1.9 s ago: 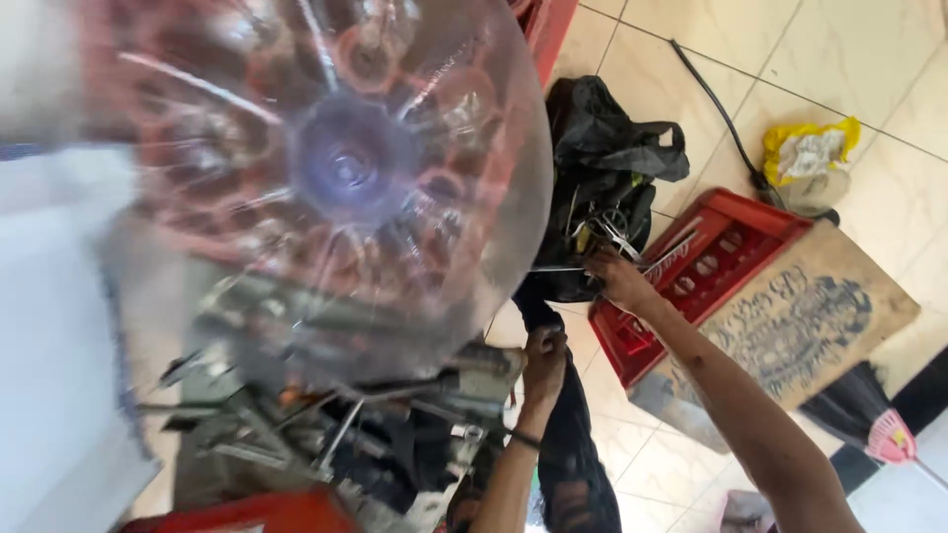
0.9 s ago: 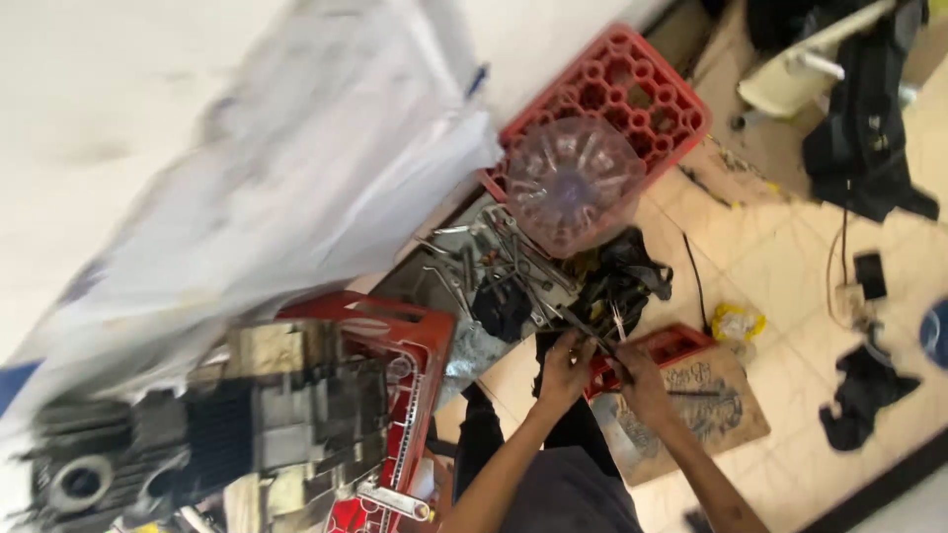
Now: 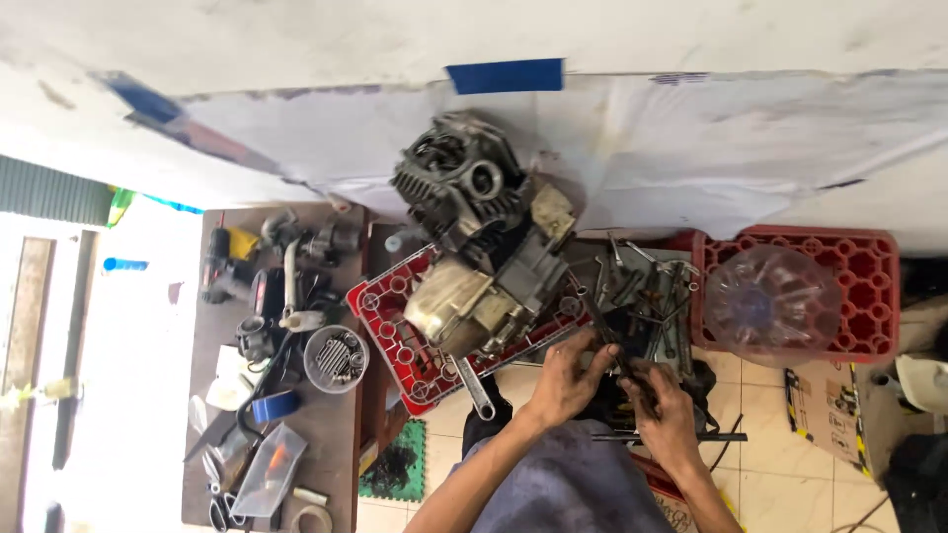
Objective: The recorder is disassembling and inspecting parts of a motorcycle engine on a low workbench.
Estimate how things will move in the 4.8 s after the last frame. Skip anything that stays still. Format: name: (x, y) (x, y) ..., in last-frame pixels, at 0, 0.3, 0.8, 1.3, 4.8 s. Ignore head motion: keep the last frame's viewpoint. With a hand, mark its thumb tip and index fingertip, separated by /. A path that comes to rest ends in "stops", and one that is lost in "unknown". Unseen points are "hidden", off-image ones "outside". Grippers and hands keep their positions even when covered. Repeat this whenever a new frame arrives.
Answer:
black T-handle socket wrench: (628, 373) (567, 364) (389, 332) (294, 340) (264, 318)
left hand: (614, 349)/(604, 347) (540, 327)/(530, 329) (383, 294)/(383, 291) (258, 424)/(247, 407) unknown
right hand: (629, 383)/(631, 366) (562, 366)/(565, 348) (384, 355)/(401, 334) (299, 315)/(304, 311) (257, 326)/(273, 296)

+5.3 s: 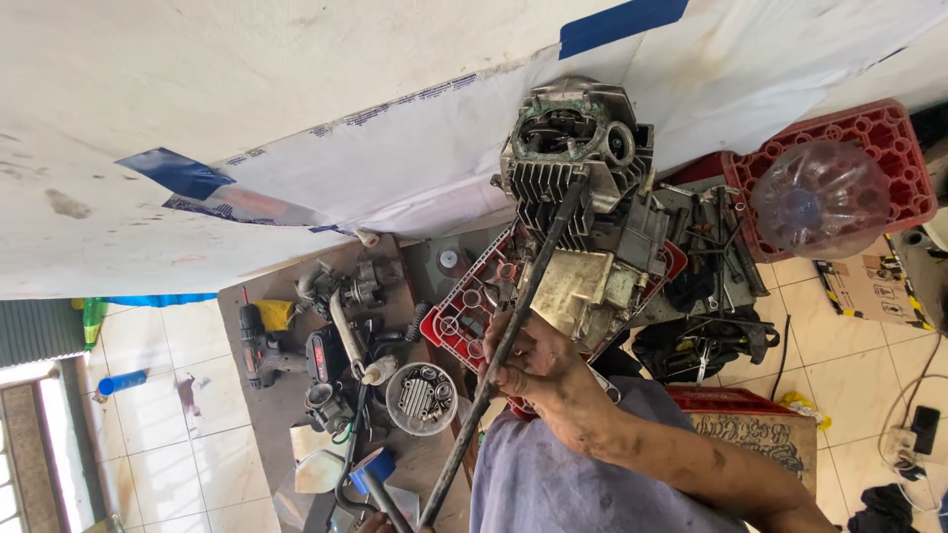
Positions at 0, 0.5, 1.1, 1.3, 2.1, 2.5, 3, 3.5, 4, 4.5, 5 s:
black T-handle socket wrench: (501, 355) (500, 358) (508, 355) (520, 355) (524, 352) (525, 365) (514, 360) (514, 376) (497, 393) (513, 378) (511, 375)
right hand: (491, 370)/(490, 332) (497, 371)/(490, 336) (514, 375)/(491, 324) (528, 367)/(501, 325) (534, 347)/(529, 327) (540, 346)/(537, 336) (534, 340)/(522, 330) (534, 331)/(530, 326) (522, 327)/(518, 327) (529, 324)/(528, 320) (537, 316)/(528, 311)

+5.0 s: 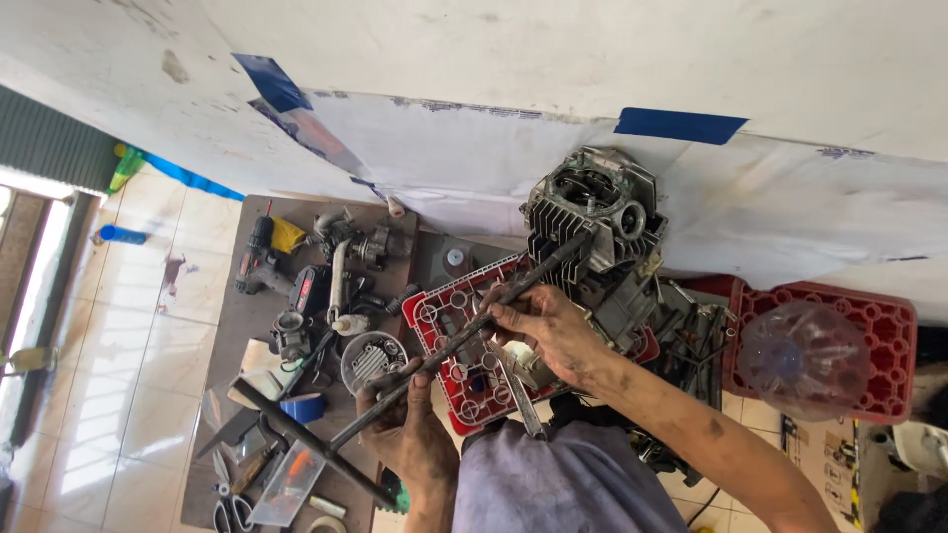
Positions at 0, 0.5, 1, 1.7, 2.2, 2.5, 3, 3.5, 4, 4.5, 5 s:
black T-handle socket wrench: (452, 348) (458, 344) (455, 341) (457, 345) (459, 346) (438, 371) (450, 391) (464, 369) (465, 353) (482, 368) (483, 367)
left hand: (416, 376)/(391, 371) (417, 373)/(409, 373) (425, 370)/(403, 356) (418, 378)/(392, 358) (357, 459)/(327, 432) (328, 481)/(323, 458) outside/(371, 514) outside/(399, 528) (377, 505)/(399, 490) (466, 379)/(479, 384) (477, 379)/(478, 377)
right hand: (495, 311)/(490, 305) (498, 313)/(493, 307) (498, 311)/(495, 304) (498, 310)/(491, 303) (504, 305)/(498, 306) (504, 296)/(498, 313) (526, 290)/(526, 300) (508, 293)/(526, 312) (517, 296)/(518, 302) (536, 303)/(527, 306) (529, 302)/(523, 306)

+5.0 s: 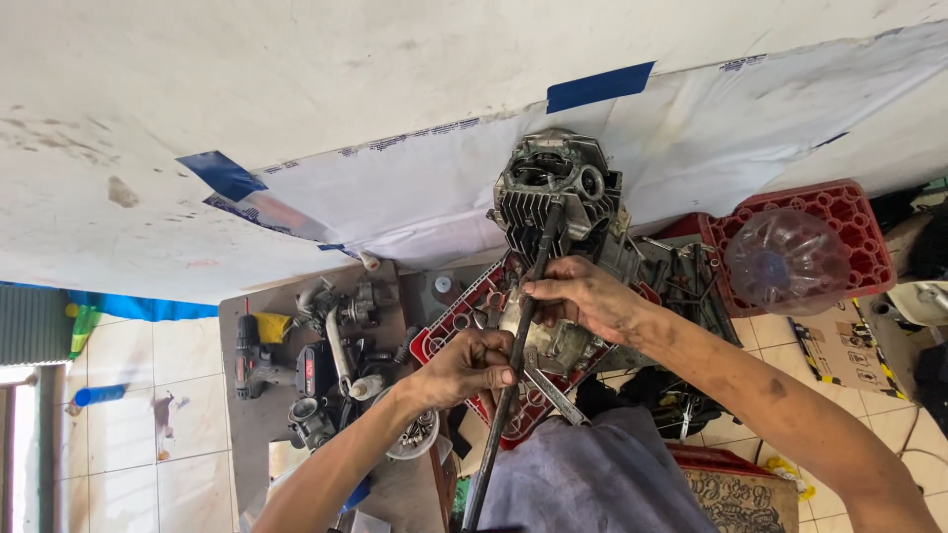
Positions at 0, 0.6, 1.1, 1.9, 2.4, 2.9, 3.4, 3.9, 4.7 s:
left hand: (513, 376)/(512, 374) (515, 376)/(533, 365) (529, 375)/(524, 365) (517, 369)/(520, 373) (512, 376)/(516, 378) (520, 390)/(500, 363) (524, 377)/(523, 363) (525, 367)/(507, 362) (523, 380)/(501, 368)
right hand: (532, 289)/(528, 295) (533, 295)/(526, 293) (537, 297)/(523, 287) (527, 296)/(527, 289) (532, 294)/(519, 273) (523, 296)/(519, 277) (535, 294)/(519, 276) (537, 292)/(528, 276) (535, 298)/(527, 285)

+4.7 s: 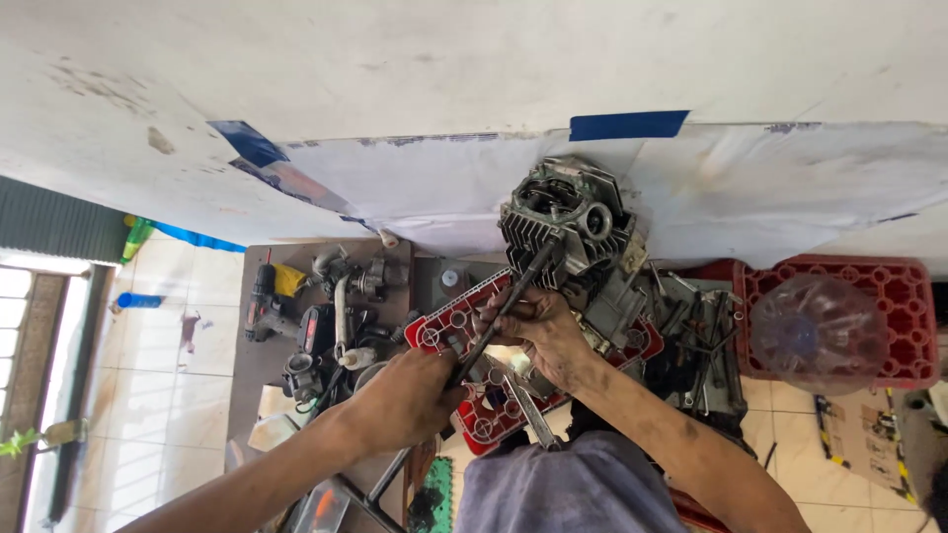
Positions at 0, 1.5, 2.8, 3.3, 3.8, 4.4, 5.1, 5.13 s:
black T-handle socket wrench: (464, 367) (462, 358) (474, 346) (466, 372) (459, 367) (462, 370) (466, 352) (466, 352)
left hand: (464, 392)/(448, 375) (451, 394)/(446, 371) (472, 358)/(454, 340) (483, 357)/(460, 351) (485, 342)/(468, 366) (491, 342)/(478, 363) (485, 334)/(473, 347) (485, 334)/(475, 347)
right hand: (499, 316)/(496, 301) (501, 322)/(497, 300) (500, 316)/(504, 307) (519, 313)/(507, 289) (528, 290)/(511, 277) (533, 284)/(519, 271) (535, 275)/(529, 277) (535, 277)/(528, 278)

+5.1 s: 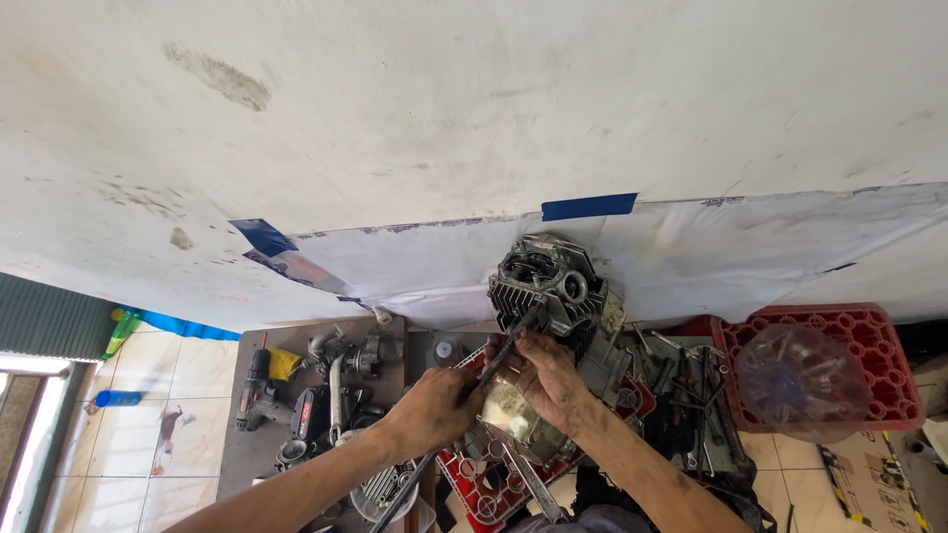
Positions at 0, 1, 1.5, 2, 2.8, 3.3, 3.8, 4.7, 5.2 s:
black T-handle socket wrench: (462, 415) (462, 422) (441, 434) (400, 474) outside (366, 516) (406, 447) (424, 406) (419, 402)
small metal bolt: hidden (540, 308) (523, 324) (467, 369) (387, 467) hidden hidden hidden hidden
left hand: (478, 394)/(470, 409) (484, 391)/(475, 402) (463, 401)/(462, 405) (426, 443)/(425, 440) (362, 532)/(360, 532) (369, 493)/(366, 488) (424, 425)/(424, 417) (456, 370)/(447, 373) (445, 381)/(442, 354)
right hand: (519, 339)/(513, 340) (535, 320)/(542, 298) (524, 334)/(525, 320) (468, 381)/(465, 369) (389, 473)/(387, 457) (381, 448)/(378, 437) (444, 384)/(445, 370) (481, 323)/(477, 322) (477, 325)/(465, 313)

